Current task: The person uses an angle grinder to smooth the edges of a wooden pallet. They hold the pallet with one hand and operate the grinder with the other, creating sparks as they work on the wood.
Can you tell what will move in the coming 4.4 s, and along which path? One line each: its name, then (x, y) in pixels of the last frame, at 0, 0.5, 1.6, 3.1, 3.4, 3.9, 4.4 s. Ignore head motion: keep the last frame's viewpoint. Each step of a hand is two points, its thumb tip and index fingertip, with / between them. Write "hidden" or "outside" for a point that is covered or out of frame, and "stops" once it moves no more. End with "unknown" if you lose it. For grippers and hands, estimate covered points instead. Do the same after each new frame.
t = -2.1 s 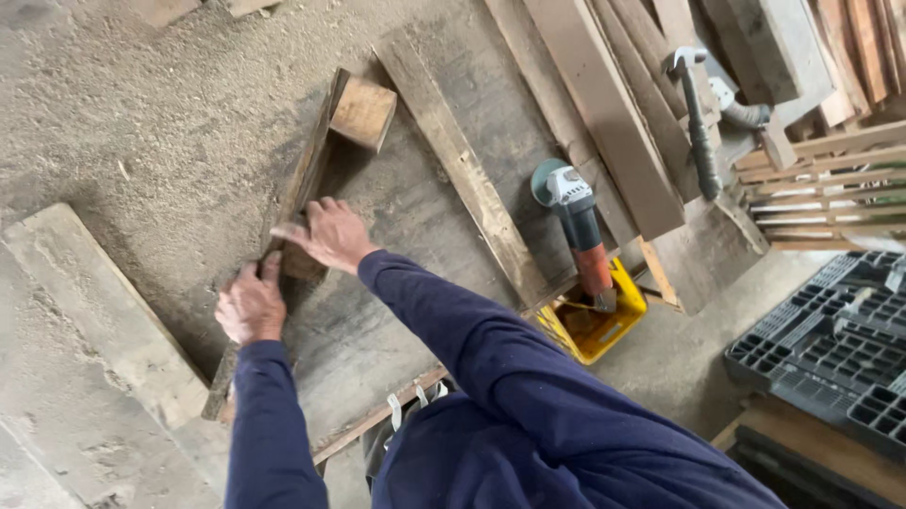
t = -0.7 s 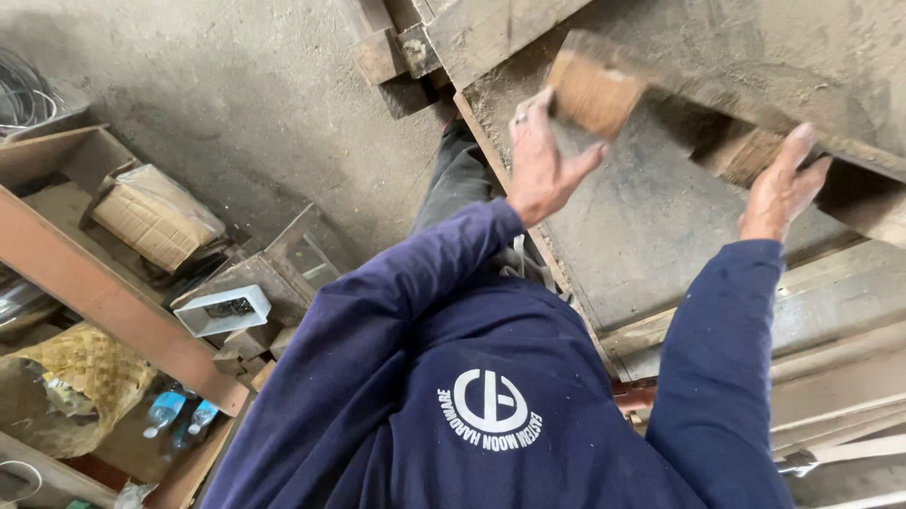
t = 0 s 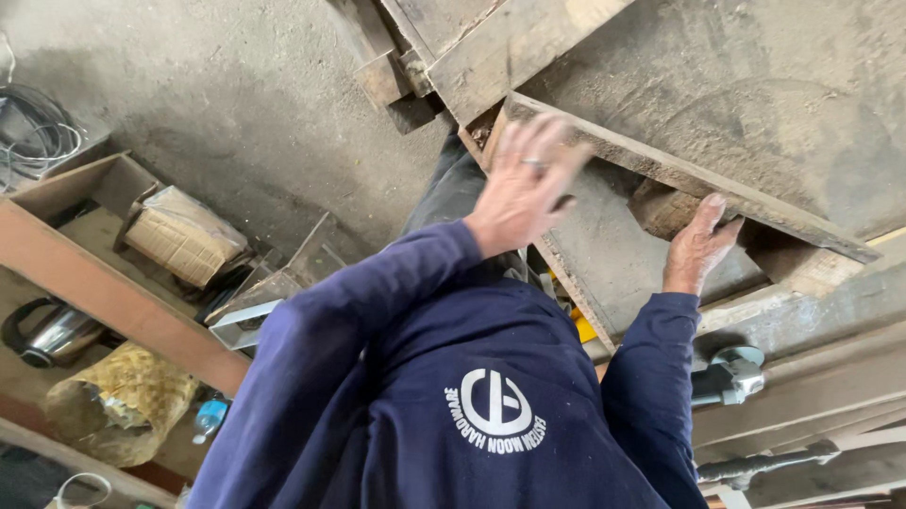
wooden pallet plank with three blocks: (682, 184) (691, 195) (707, 231) (671, 205) (662, 199) (646, 185) (656, 201)
left hand: (574, 208)/(583, 144) (618, 211)/(652, 142) (637, 259)/(729, 208) (569, 179)/(572, 121) (586, 186)/(602, 137) (589, 182)/(605, 129) (472, 147)/(492, 121)
right hand: (717, 202)/(742, 202) (710, 205)/(702, 209) (752, 260)/(789, 261) (656, 192)/(677, 178) (662, 194)/(670, 189) (661, 187)/(668, 186) (654, 192)/(666, 186)

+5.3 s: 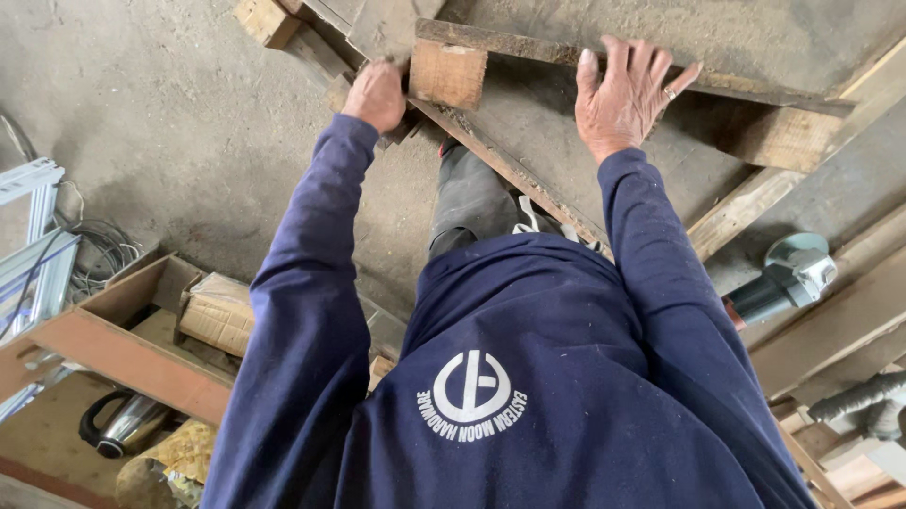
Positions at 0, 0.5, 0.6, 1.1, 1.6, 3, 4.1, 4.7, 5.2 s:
wooden pallet plank with three blocks: (626, 73) (629, 71) (630, 70) (608, 83) (614, 83) (624, 80) stops
angle grinder with green disc: (760, 297) (760, 297) (760, 297) (760, 297) (760, 297) (775, 296) (846, 238) (810, 231) (748, 236)
left hand: (396, 91)/(398, 89) (414, 157)/(412, 160) (415, 163)/(410, 148) (501, 174)/(504, 143) (663, 144)/(677, 107) (779, 127)/(788, 112) (744, 310)/(809, 288) (765, 300)/(781, 227) (826, 255)/(817, 245)
right hand: (589, 54)/(606, 44) (592, 53)/(606, 45) (593, 51)/(606, 46) (589, 50)/(609, 42) (749, 130)/(808, 110) (822, 272)/(853, 272) (841, 262)/(824, 246) (793, 243)/(818, 236) (757, 264)/(820, 232)

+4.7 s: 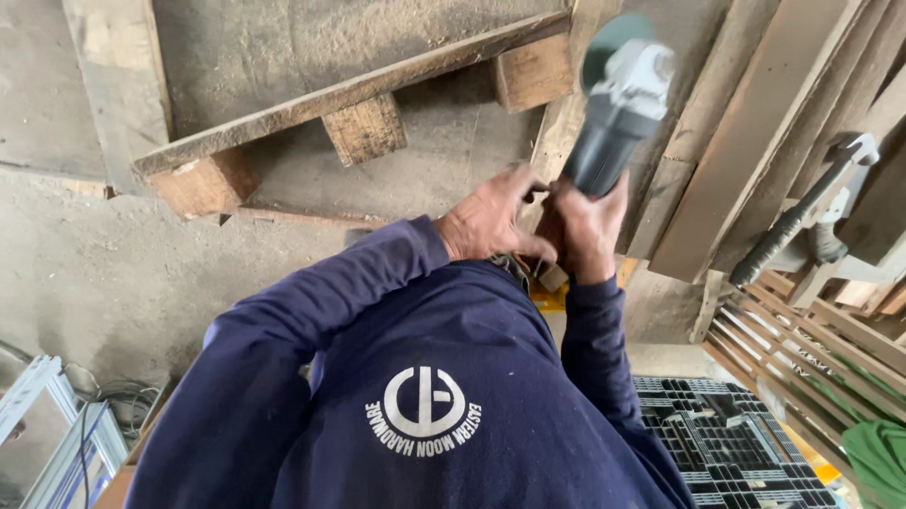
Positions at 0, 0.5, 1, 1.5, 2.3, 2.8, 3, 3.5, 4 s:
angle grinder with green disc: (606, 141) (558, 173) (548, 170) (550, 161) (573, 149) (583, 161) (590, 147) (591, 153) (586, 174)
left hand: (553, 251)/(547, 171) (589, 182)/(587, 171) (583, 175)/(580, 160) (580, 167)/(579, 158) (604, 152)/(601, 148) (621, 162)/(618, 159) (624, 153)/(623, 150) (627, 158)/(625, 157) (624, 180)/(621, 176)
right hand: (562, 182)/(589, 159) (537, 218)/(587, 155) (529, 214)/(575, 144) (535, 213)/(575, 144) (557, 196)/(598, 138) (569, 201)/(608, 136) (576, 195)/(612, 137) (579, 199)/(612, 138) (574, 216)/(611, 156)

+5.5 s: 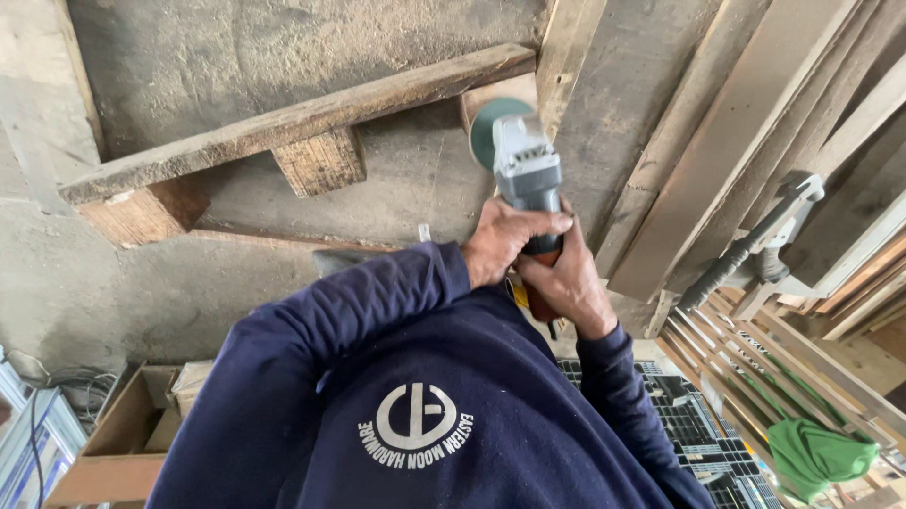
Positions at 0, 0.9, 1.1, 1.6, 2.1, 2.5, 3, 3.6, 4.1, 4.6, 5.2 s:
angle grinder with green disc: (532, 194) (514, 187) (513, 197) (512, 192) (513, 209) (524, 215) (517, 206) (524, 205) (534, 219) (549, 199) (557, 192)
left hand: (563, 222)/(564, 207) (544, 215)/(543, 203) (544, 226)/(543, 211) (545, 218)/(546, 203) (545, 235)/(543, 221) (554, 244)/(553, 229) (548, 236)/(545, 219) (550, 238)/(549, 223) (564, 244)/(561, 227) (573, 235)/(570, 222) (581, 231)/(579, 217)
right hand: (516, 257)/(558, 190) (507, 256)/(545, 189) (503, 264)/(543, 195) (506, 259)/(544, 189) (501, 272)/(546, 203) (509, 278)/(552, 212) (508, 272)/(548, 206) (511, 271)/(552, 209) (517, 275)/(557, 213) (527, 266)/(561, 208) (534, 262)/(571, 202)

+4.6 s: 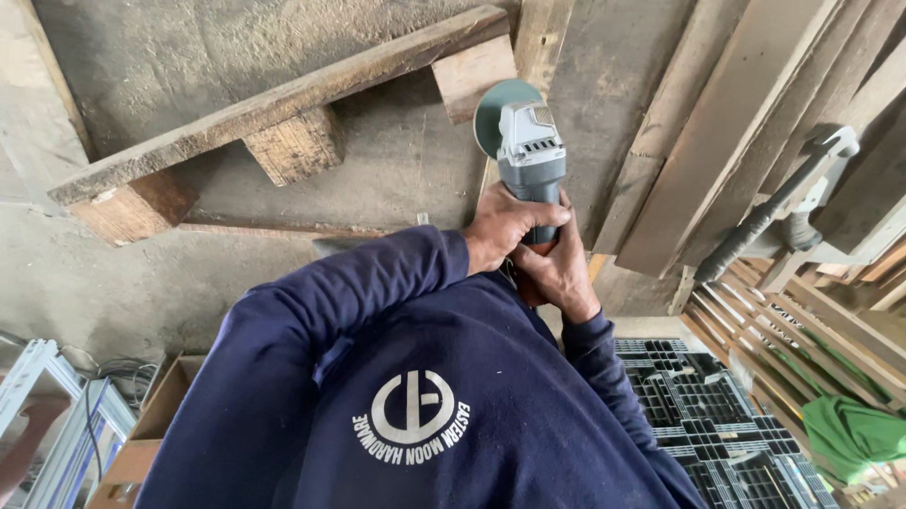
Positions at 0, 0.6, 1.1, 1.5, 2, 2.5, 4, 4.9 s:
angle grinder with green disc: (534, 181) (539, 173) (539, 179) (538, 177) (536, 186) (515, 194) (408, 168) (419, 161)
left hand: (559, 217)/(556, 204) (565, 213)/(564, 198) (569, 212)/(566, 197) (571, 206)/(567, 189) (563, 219)/(563, 202) (541, 227)/(539, 198) (442, 194)/(446, 167) (450, 195)/(457, 169)
right hand: (511, 252)/(549, 190) (518, 248)/(558, 183) (519, 247)/(559, 183) (520, 242)/(562, 174) (518, 250)/(561, 186) (503, 253)/(548, 184) (414, 235)/(438, 150) (414, 231)/(449, 146)

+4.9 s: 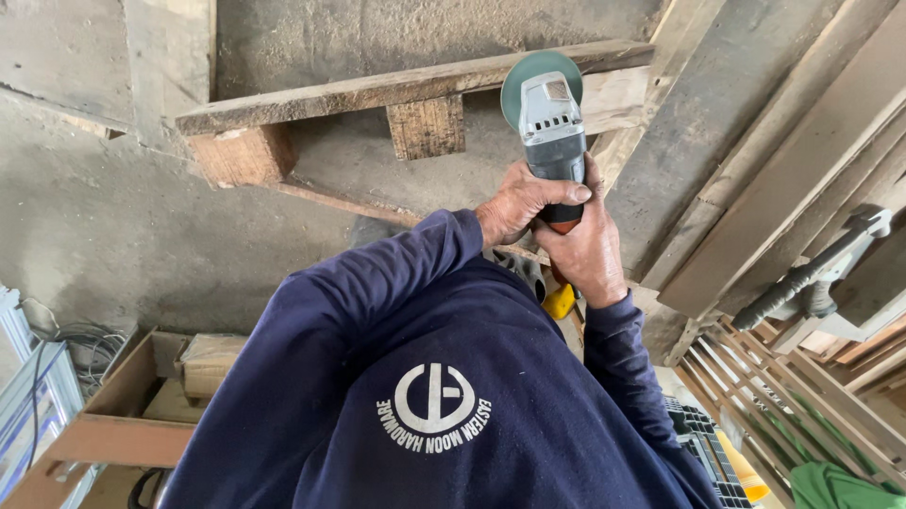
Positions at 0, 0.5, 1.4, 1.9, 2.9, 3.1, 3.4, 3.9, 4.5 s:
angle grinder with green disc: (556, 158) (592, 154) (554, 162) (642, 137) (640, 142) (637, 141) (567, 159) (550, 160) (647, 133)
left hand: (583, 194)/(585, 173) (619, 187)/(624, 169) (591, 193)/(585, 165) (671, 173)/(671, 144) (667, 176)/(665, 149) (665, 176)/(665, 152) (600, 189)/(595, 159) (581, 192)/(578, 157) (672, 172)/(674, 142)
right hand: (537, 223)/(591, 149) (567, 214)/(630, 146) (543, 223)/(601, 152) (612, 196)/(682, 136) (612, 198)/(683, 138) (609, 197)/(678, 133) (552, 216)/(608, 144) (537, 221)/(589, 146) (613, 192)/(683, 130)

